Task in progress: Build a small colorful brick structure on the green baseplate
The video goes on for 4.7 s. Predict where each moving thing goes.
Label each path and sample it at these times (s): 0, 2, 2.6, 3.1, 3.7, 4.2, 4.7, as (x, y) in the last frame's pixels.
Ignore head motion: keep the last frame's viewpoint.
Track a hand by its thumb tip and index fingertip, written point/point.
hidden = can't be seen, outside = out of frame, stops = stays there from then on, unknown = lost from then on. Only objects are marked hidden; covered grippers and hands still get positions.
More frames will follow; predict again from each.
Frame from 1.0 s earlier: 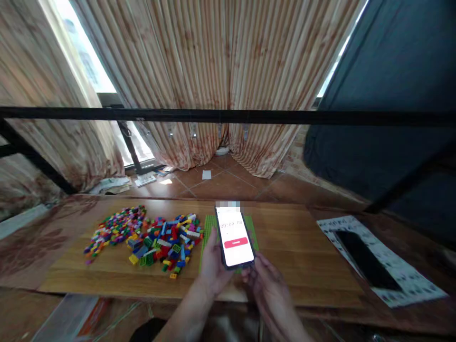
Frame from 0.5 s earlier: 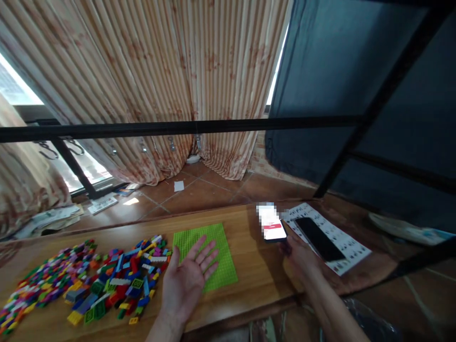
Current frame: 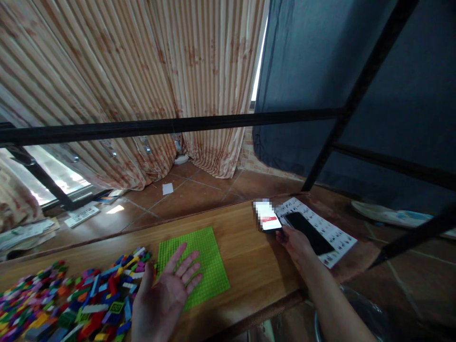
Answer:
left hand: (153, 260)/(185, 245) (211, 301)/(221, 286) outside outside outside (178, 269)/(175, 247) (169, 274)/(170, 272)

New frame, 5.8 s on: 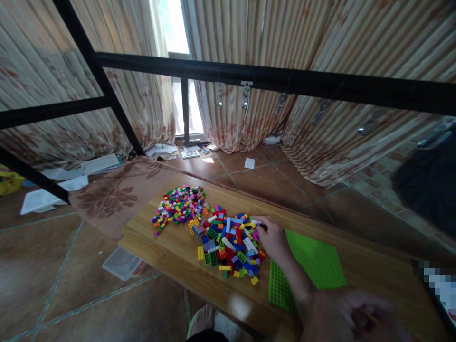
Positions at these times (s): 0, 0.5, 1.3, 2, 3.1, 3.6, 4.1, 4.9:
small white brick: (256, 222) (285, 226) (326, 251) (322, 247) (293, 246) hidden hidden hidden
small yellow brick: hidden (278, 227) (318, 252) (316, 249) (288, 240) hidden hidden hidden
right hand: (260, 226)/(252, 219) (286, 239)/(286, 223) (328, 258)/(318, 245) (322, 250)/(311, 247) (301, 238)/(289, 245) (295, 239)/(285, 241) unknown

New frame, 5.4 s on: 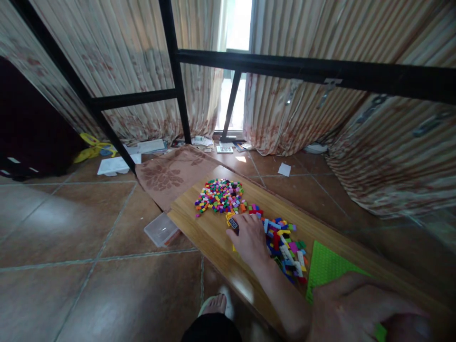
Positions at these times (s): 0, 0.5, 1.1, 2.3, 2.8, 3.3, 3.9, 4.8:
small orange brick: hidden hidden (367, 282) (358, 269) hidden hidden hidden hidden
gray and purple brick piece: (234, 224) (338, 247) (398, 282) (392, 281) hidden hidden hidden hidden
left hand: (429, 332)/(424, 309) (350, 271)/(342, 248) (396, 297)/(394, 286) (371, 276)/(371, 278) (358, 292)/(384, 302) (400, 323)/(424, 312) (407, 321)/(425, 304) (357, 278)/(339, 242)
right hand: (230, 228)/(232, 222) (327, 253)/(324, 241) (386, 281)/(374, 267) (393, 274)/(371, 275) (348, 266)/(331, 277) (305, 239)/(303, 241) (278, 234)/(277, 231) (343, 267)/(339, 251)

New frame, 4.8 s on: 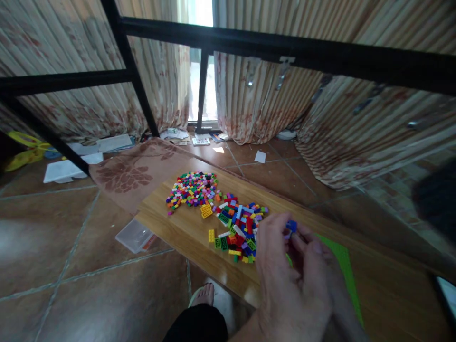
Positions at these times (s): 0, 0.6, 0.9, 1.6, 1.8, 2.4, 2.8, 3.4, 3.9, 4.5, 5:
small dark blue brick: (291, 226) (343, 257) (347, 265) (346, 267) hidden hidden hidden hidden hidden hidden hidden
light blue and lilac brick piece: hidden (325, 253) (327, 249) (320, 245) (314, 245) (316, 258) hidden hidden hidden hidden hidden
left hand: (307, 249)/(292, 219) (336, 266)/(332, 243) (335, 265)/(328, 236) (327, 252)/(328, 249) (320, 249)/(320, 248) (316, 266)/(323, 258) (312, 263)/(322, 254) (319, 262)/(326, 255) (321, 262)/(330, 256) (321, 258)/(332, 254) (329, 267)/(343, 258)
right hand: (299, 240)/(297, 226) (355, 251)/(336, 242) (359, 246)/(330, 243) (327, 252)/(314, 242) (334, 251)/(315, 246) (317, 243)/(301, 248) (294, 243)/(287, 250) (246, 216)/(243, 209) (244, 220)/(243, 210) (220, 224)/(222, 222) (236, 256)/(233, 249)

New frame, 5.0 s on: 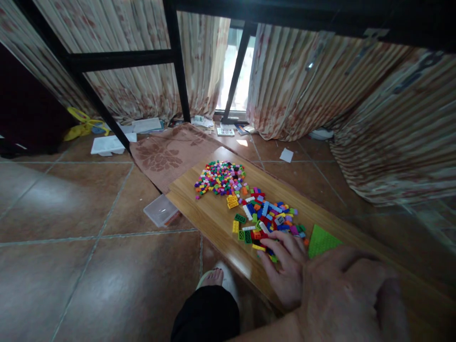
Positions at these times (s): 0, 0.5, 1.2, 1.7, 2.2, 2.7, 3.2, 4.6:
yellow and red brick piece: hidden hidden hidden hidden (358, 257) (349, 252) (357, 263) hidden
left hand: (395, 291)/(419, 285) (413, 301)/(445, 302) (418, 305)/(446, 308) (363, 255)/(367, 239) (360, 252)/(354, 247) (352, 250)/(350, 246) (356, 264)/(371, 262) (264, 230)/(266, 226)
right hand: (263, 250)/(260, 243) (259, 268)/(250, 255) (265, 250)/(264, 247) (326, 247)/(309, 247) (366, 262)/(348, 257) (387, 265)/(365, 264) (372, 262)/(354, 264) (276, 219)/(271, 211)

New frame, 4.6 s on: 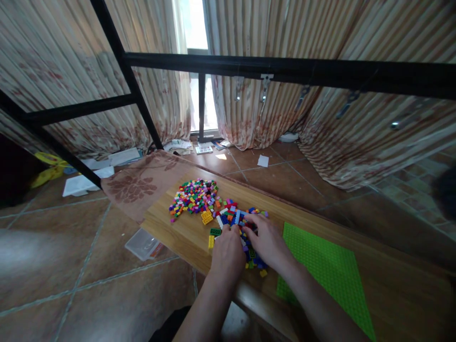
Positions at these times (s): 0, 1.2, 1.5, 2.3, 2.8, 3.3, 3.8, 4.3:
blue, orange and red brick cluster: hidden hidden hidden (250, 211) (274, 234) (291, 248) (296, 251) (306, 260)
left hand: (237, 240)/(240, 235) (242, 235)/(243, 231) (242, 235)/(243, 231) (247, 230)/(244, 228) (277, 241)/(286, 239) (290, 247)/(295, 247) (304, 254)/(299, 260) (299, 248)/(295, 253)
right hand: (246, 226)/(241, 219) (248, 217)/(240, 217) (250, 215)/(242, 214) (257, 217)/(251, 206) (280, 244)/(276, 228) (297, 245)/(287, 237) (304, 249)/(289, 245) (311, 244)/(294, 246)

